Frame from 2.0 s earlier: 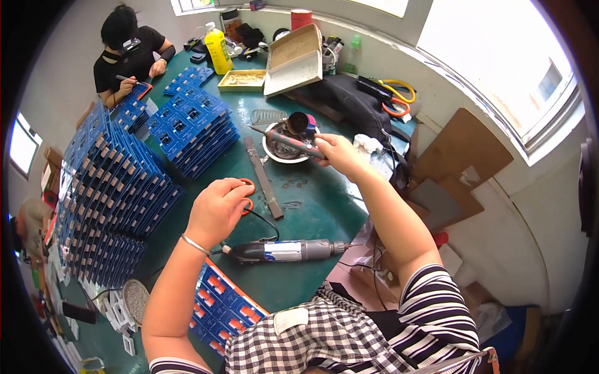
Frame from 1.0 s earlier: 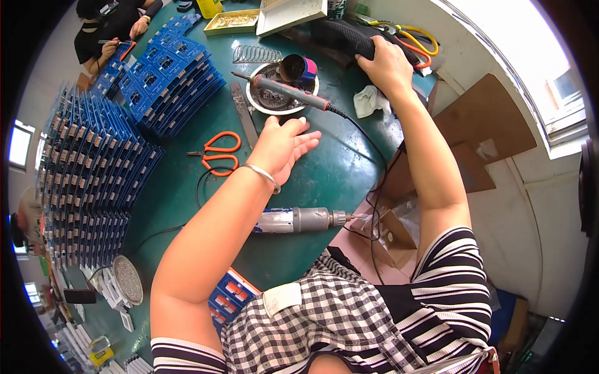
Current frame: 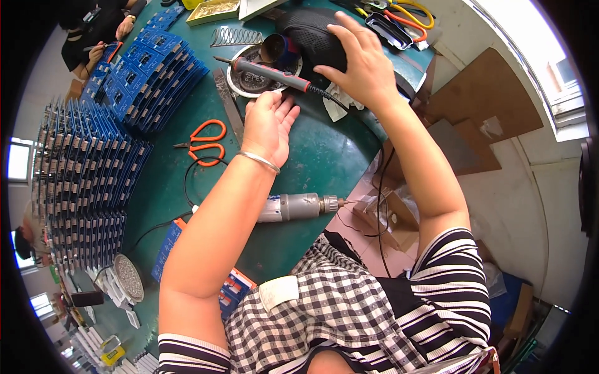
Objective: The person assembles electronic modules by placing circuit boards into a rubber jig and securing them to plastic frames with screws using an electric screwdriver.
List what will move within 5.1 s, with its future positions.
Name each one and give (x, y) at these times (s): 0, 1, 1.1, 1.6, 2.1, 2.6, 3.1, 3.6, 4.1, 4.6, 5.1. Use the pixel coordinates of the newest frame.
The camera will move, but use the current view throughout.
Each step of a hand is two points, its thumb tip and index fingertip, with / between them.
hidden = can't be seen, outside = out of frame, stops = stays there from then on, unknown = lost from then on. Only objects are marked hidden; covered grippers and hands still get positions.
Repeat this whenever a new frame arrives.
black zippered bag: (318, 41) (334, 53) stops
crumpled white tissue: (338, 103) (396, 70) (375, 68) (344, 68) (423, 104) (423, 64) (406, 50) (394, 62) (402, 69) (411, 75) (413, 229)
left hand: (277, 90)/(279, 87) (253, 110)/(238, 84) (248, 103)/(247, 84) (256, 109)/(254, 108) (236, 137)/(241, 122) (173, 194)/(176, 182) (184, 208)/(186, 199) (183, 221)/(185, 212) (184, 228)/(184, 219) (180, 241)/(182, 233) (148, 248)/(151, 238)
right hand: (323, 59)/(332, 32) (399, 61)/(392, 65) (367, 66)/(380, 63) (345, 72)/(348, 54) (422, 107)/(424, 84) (430, 65)/(426, 53) (407, 47)/(401, 43) (398, 66)/(391, 60) (346, 31)/(335, 24) (419, 84)/(411, 78) (412, 230)/(414, 223)

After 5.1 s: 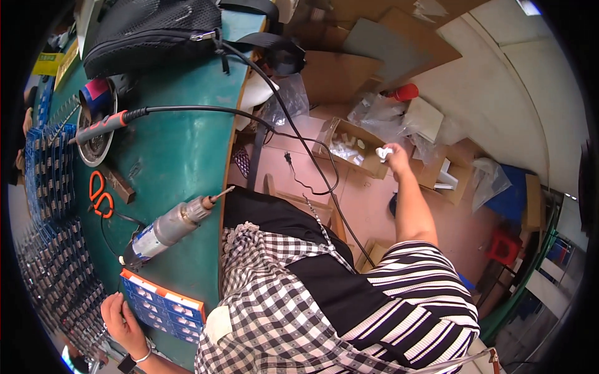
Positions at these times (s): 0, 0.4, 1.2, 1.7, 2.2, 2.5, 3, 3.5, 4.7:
grey and black electric screwdriver: (165, 231) (165, 231) (165, 231) (165, 231) (165, 231) (165, 231) (165, 231) (163, 202) (134, 296)
left hand: (121, 305)/(118, 296) (129, 318)/(125, 310) (267, 347)/(264, 338) (271, 323)/(266, 318) (197, 336)/(180, 328) (194, 323)/(175, 312) (201, 326)/(174, 319) (140, 324)/(133, 322) (212, 306)/(201, 307)
right hand: (383, 155)/(382, 146) (411, 123)/(412, 115) (270, 219)/(268, 212) (277, 236)/(272, 229) (178, 271)/(165, 259) (173, 268)/(155, 253) (178, 269)/(156, 260) (176, 211)/(140, 187) (136, 322)/(84, 249)

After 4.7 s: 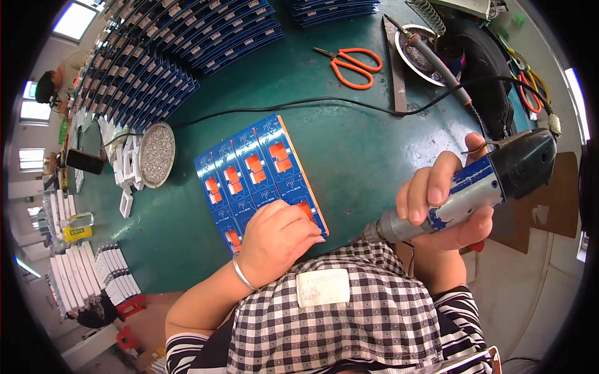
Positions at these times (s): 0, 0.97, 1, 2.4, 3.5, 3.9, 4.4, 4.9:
grey and black electric screwdriver: (470, 190) (426, 244) (422, 244) (369, 272) (366, 280) (437, 231) (507, 187) (460, 190)
left hand: (317, 240)/(314, 232) (323, 235)/(321, 227) (324, 235)/(321, 227) (331, 239)/(324, 223) (331, 236)/(323, 222) (330, 236)/(327, 213) (99, 300)/outside outside
right hand: (500, 211)/(471, 119) (401, 306)/(416, 161) (392, 305)/(408, 164) (312, 301)/(310, 225) (315, 338)/(305, 240) (466, 292)/(431, 161) (509, 214)/(480, 132) (501, 206)/(468, 124)

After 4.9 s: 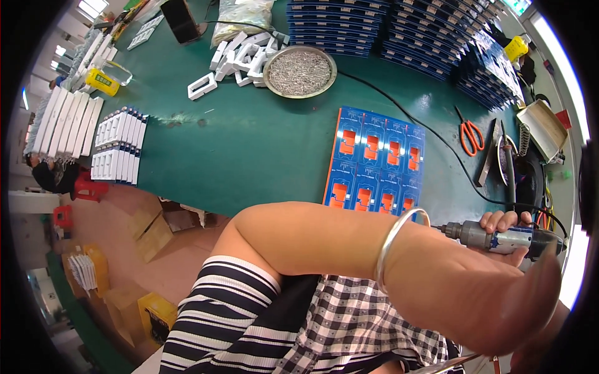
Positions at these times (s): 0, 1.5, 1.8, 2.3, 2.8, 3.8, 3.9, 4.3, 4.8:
grey and black electric screwdriver: (507, 240) (514, 212) (524, 196) (504, 98) (492, 102) (484, 101) (479, 91) (463, 78) (445, 51)
left hand: (510, 316)/(549, 277) (311, 228)/(323, 190) (309, 218)/(317, 177) (292, 78)/(292, 73) (293, 69)/(291, 66) (333, 145)/(339, 138) (334, 140)/(338, 134) (340, 146)/(340, 138) (343, 143)/(342, 135)
right hand: (526, 253)/(524, 209) (525, 227)/(517, 183) (547, 206)/(534, 162) (531, 97)/(505, 62) (512, 99)/(488, 72) (506, 93)/(480, 70) (501, 86)/(473, 61) (474, 81)/(449, 57) (448, 56)/(426, 33)

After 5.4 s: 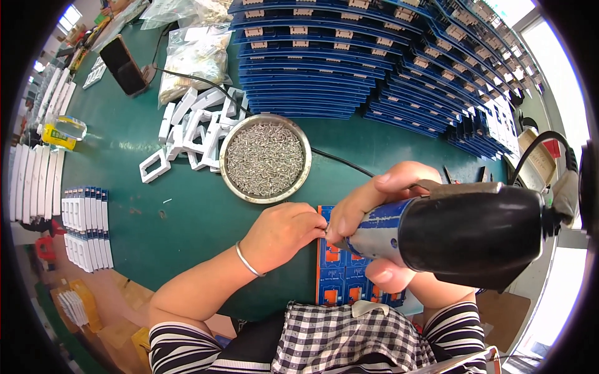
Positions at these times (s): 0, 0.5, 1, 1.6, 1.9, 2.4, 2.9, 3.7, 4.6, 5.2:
grey and black electric screwdriver: (426, 232) (422, 233) (407, 241) (407, 204) (482, 209) (480, 214) (478, 225) (413, 244) (487, 213) (487, 220)
left hand: (318, 233)/(318, 224) (320, 234)/(319, 226) (334, 251)/(322, 228) (276, 181)/(279, 172) (258, 155)/(260, 151) (330, 234)/(334, 229) (330, 232)/(333, 226) (321, 226)/(324, 215) (331, 233)/(338, 227) (333, 234)/(338, 227)
right hand: (360, 285)/(371, 184) (349, 284)/(373, 179) (333, 287)/(358, 192) (332, 267)/(337, 172) (497, 231)/(476, 151) (481, 236)/(470, 169) (447, 267)/(449, 173) (332, 288)/(347, 190) (498, 231)/(480, 175) (469, 254)/(469, 178)

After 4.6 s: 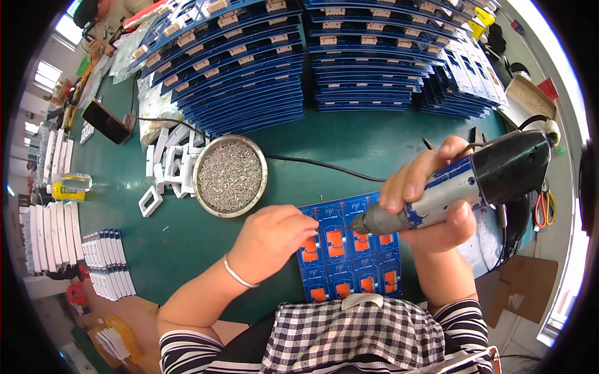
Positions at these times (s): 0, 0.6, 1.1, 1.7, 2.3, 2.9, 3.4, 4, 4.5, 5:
grey and black electric screwdriver: (456, 187) (454, 197) (444, 210) (435, 210) (366, 242) (420, 184) (404, 200) (367, 260) (495, 200) (491, 208)
left hand: (308, 232)/(312, 226) (312, 233)/(314, 226) (315, 231)/(314, 223) (311, 231)/(312, 222) (292, 234)/(295, 228) (230, 174)/(232, 165) (223, 174)/(220, 171) (295, 230)/(296, 221) (320, 224)/(321, 218) (325, 223)/(332, 215)
right hand: (474, 208)/(441, 142) (429, 244)/(423, 148) (383, 271)/(397, 160) (364, 269)/(377, 165) (292, 294)/(282, 198) (340, 246)/(353, 149) (312, 279)/(309, 176) (294, 294)/(278, 211) (518, 224)/(489, 144) (492, 235)/(476, 158)

